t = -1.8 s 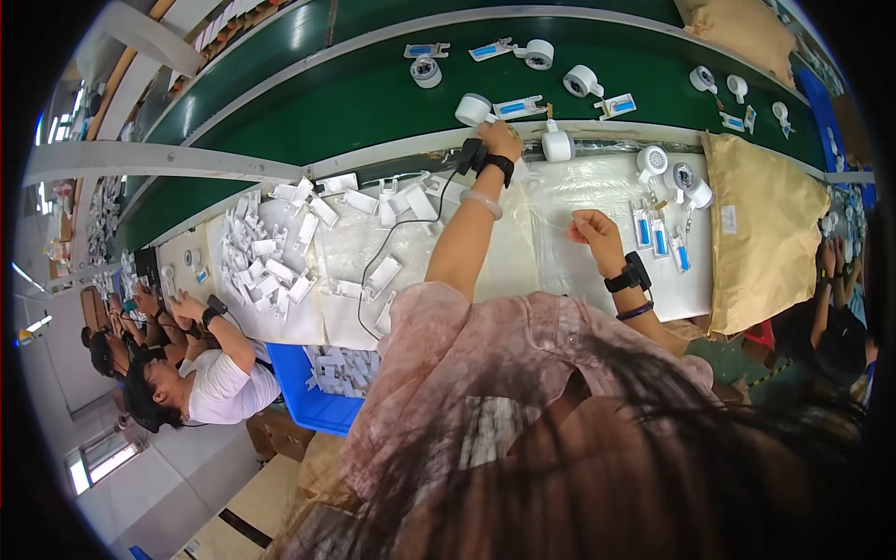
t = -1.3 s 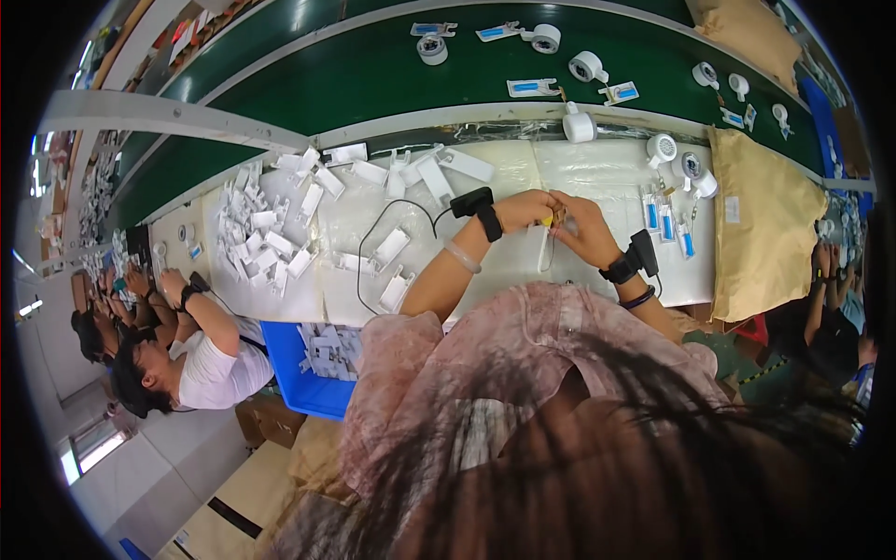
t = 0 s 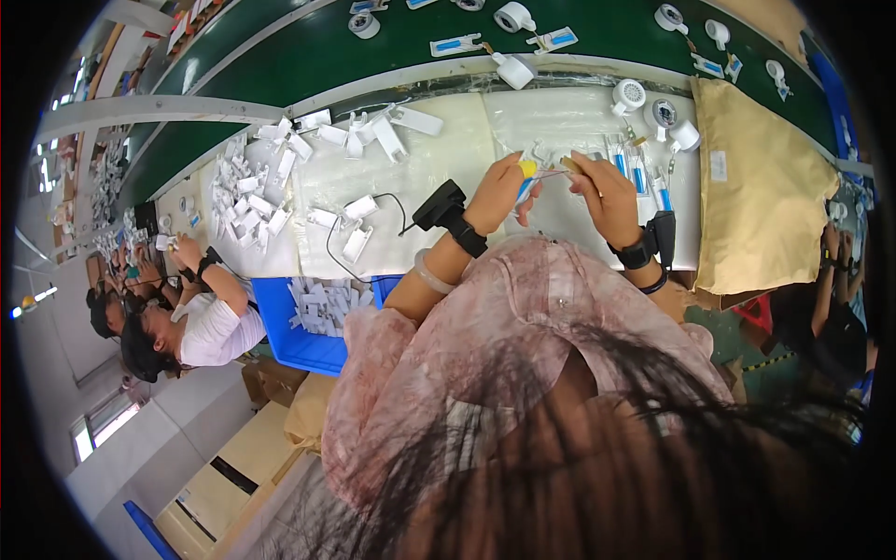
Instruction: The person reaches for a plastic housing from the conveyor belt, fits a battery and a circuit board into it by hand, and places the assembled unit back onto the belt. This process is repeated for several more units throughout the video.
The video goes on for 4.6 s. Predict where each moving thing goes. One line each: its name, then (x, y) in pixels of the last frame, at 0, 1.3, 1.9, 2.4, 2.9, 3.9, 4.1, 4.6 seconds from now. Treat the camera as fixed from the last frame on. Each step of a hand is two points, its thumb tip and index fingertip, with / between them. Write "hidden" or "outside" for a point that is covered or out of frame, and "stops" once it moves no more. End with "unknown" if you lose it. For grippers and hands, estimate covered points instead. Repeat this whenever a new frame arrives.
white battery housing with wired round head: (529, 182) (504, 156) (508, 144) (509, 75) outside stops
white battery housing with wired round head: (458, 45) (458, 45) (458, 45) (458, 45) (449, 44) (483, 149) (499, 157) (491, 157)
left hand: (525, 166)/(542, 168) (535, 191)/(545, 168) (531, 177)/(538, 165) (459, 104)/(461, 92) (458, 67)/(455, 54) (507, 168)/(519, 144) (514, 171)/(524, 143) (515, 152)/(525, 135)
right hand: (579, 177)/(573, 155) (558, 177)/(556, 168) (551, 177)/(550, 167) (563, 85)/(564, 84) (546, 83)/(544, 70) (545, 201)/(548, 196) (541, 204)/(550, 201) (554, 160)/(557, 149)

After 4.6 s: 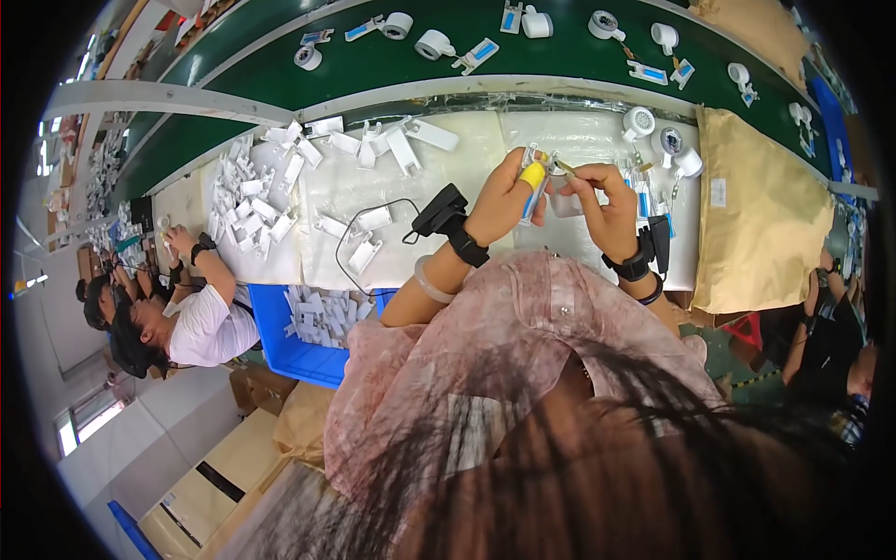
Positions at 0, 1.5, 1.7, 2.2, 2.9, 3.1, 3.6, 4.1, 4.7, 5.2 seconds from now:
white battery housing with wired round head: (533, 183) (549, 176) (549, 175) (547, 158) (512, 32) stops
white battery housing with wired round head: (645, 73) (645, 73) (645, 73) (645, 73) (645, 73) (563, 30) (540, 126) (538, 169) (528, 153) (521, 147)
left hand: (536, 175)/(546, 158) (552, 200)/(555, 176) (551, 198)/(554, 177) (536, 174)/(546, 170) (522, 130)/(521, 111) (514, 164)/(517, 151) (549, 176)/(543, 146) (536, 201)/(532, 185) (521, 168)/(539, 157) (534, 177)/(536, 156)
right hand: (573, 184)/(577, 174) (563, 193)/(565, 184) (563, 192)/(566, 185) (563, 179)/(566, 170) (580, 66)/(580, 56) (569, 67)/(567, 61) (556, 139)/(543, 131) (547, 189)/(545, 180) (553, 190)/(557, 187) (573, 180)/(571, 168)

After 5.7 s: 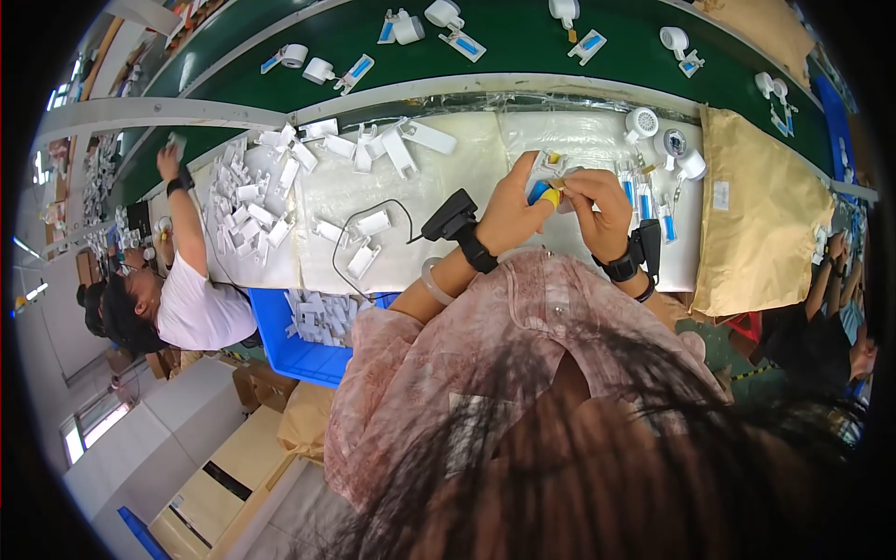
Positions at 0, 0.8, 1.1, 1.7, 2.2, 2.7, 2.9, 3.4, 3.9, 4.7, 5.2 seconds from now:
white battery housing with wired round head: (545, 176) (547, 180) (550, 175) (554, 162) (499, 73) (448, 6) stops
white battery housing with wired round head: (588, 46) (588, 46) (588, 46) (588, 46) (588, 46) (514, 36) (513, 33) (533, 108) (537, 187) (551, 173) (552, 171)
left hand: (546, 200)/(549, 160) (552, 206)/(552, 177) (557, 199)/(556, 179) (549, 189)/(554, 182) (496, 90)/(501, 87) (483, 136)/(482, 115) (486, 165)/(488, 144) (550, 167)/(518, 114) (529, 163)/(547, 169) (543, 194)/(556, 163) (550, 198)/(558, 170)
right hand: (568, 191)/(570, 182) (569, 191)/(570, 184) (569, 191)/(572, 185) (567, 190)/(567, 182) (564, 119)/(563, 103) (529, 41)/(521, 33) (529, 42)/(527, 34) (551, 140)/(545, 127) (575, 175)/(569, 156) (574, 190)/(577, 182) (571, 191)/(572, 182)

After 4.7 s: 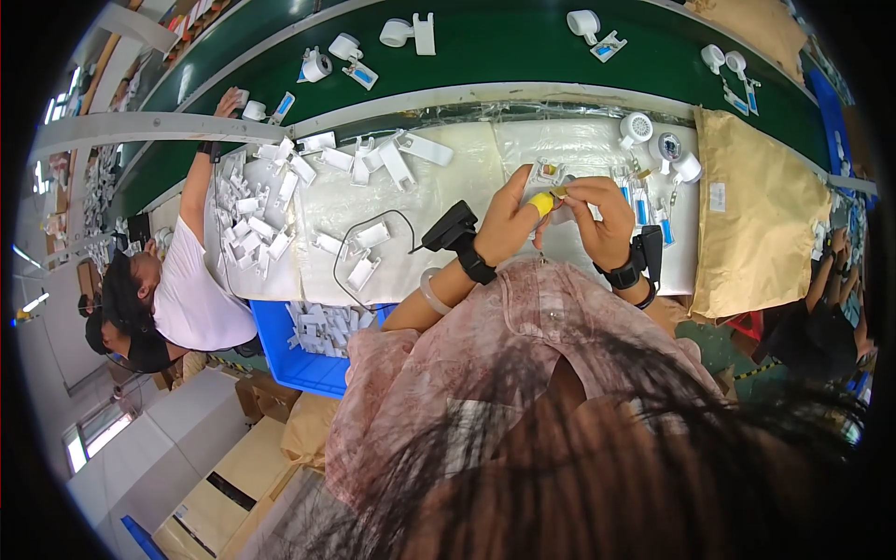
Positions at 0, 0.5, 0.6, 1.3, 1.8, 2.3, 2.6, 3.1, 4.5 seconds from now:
white battery housing with wired round head: (543, 182) (541, 165) (541, 164) (543, 161) (548, 152) (478, 33) (392, 18) stops
white battery housing with wired round head: (608, 46) (608, 46) (608, 46) (608, 46) (608, 46) (608, 46) (525, 3) (509, 23) (520, 187)
left hand: (538, 202)/(551, 171) (546, 205)/(553, 177) (546, 207)/(554, 180) (552, 203)/(559, 179) (549, 198)/(554, 192) (489, 76)/(494, 77) (479, 111)/(482, 102) (493, 169)/(503, 164) (521, 186)/(532, 171)

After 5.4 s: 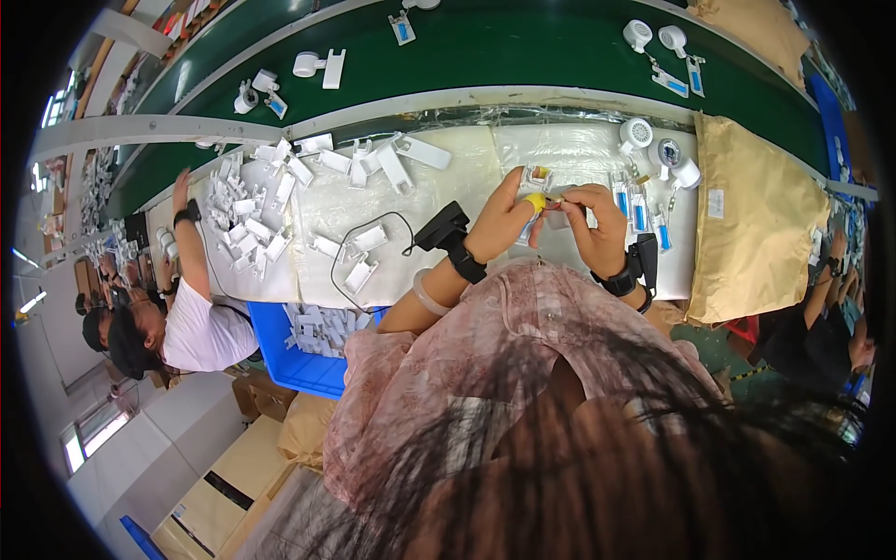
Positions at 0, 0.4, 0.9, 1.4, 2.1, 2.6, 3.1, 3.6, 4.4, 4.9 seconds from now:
left hand: (532, 200)/(545, 174) (536, 211)/(551, 181) (544, 215)/(554, 185) (547, 214)/(552, 195) (550, 211)/(553, 191) (547, 212)/(552, 194) (542, 209)/(549, 195) (553, 220)/(546, 186) (549, 225)/(547, 191) (545, 221)/(547, 194)

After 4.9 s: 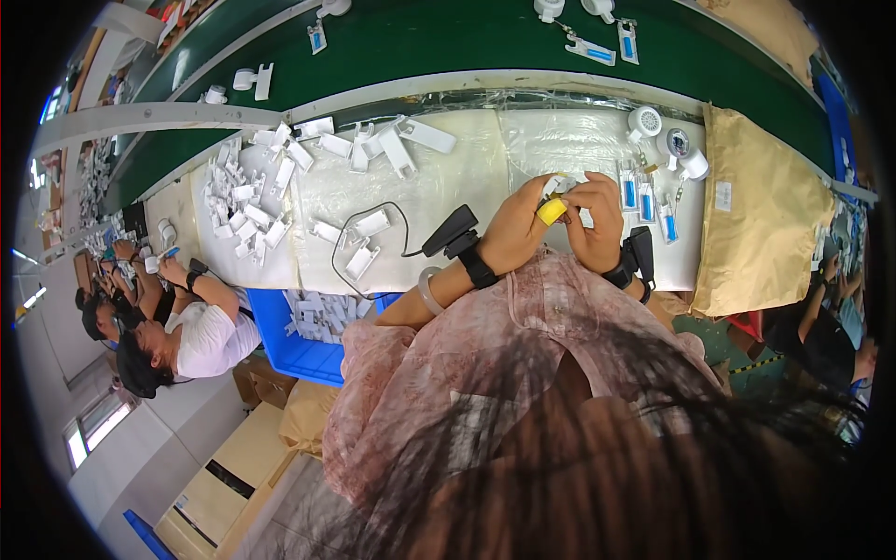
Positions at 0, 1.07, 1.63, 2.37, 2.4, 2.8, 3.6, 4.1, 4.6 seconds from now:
white battery housing with wired round head: (556, 189) (547, 198) (543, 206) (550, 214) (549, 215) (548, 226) (554, 225) (555, 222) (549, 199)
left hand: (553, 209)/(556, 181) (551, 214)/(556, 192) (543, 229)/(556, 206) (552, 233)/(552, 206) (553, 234)/(552, 207) (560, 252)/(556, 217) (548, 245)/(558, 208) (552, 238)/(558, 215) (547, 207)/(551, 201)

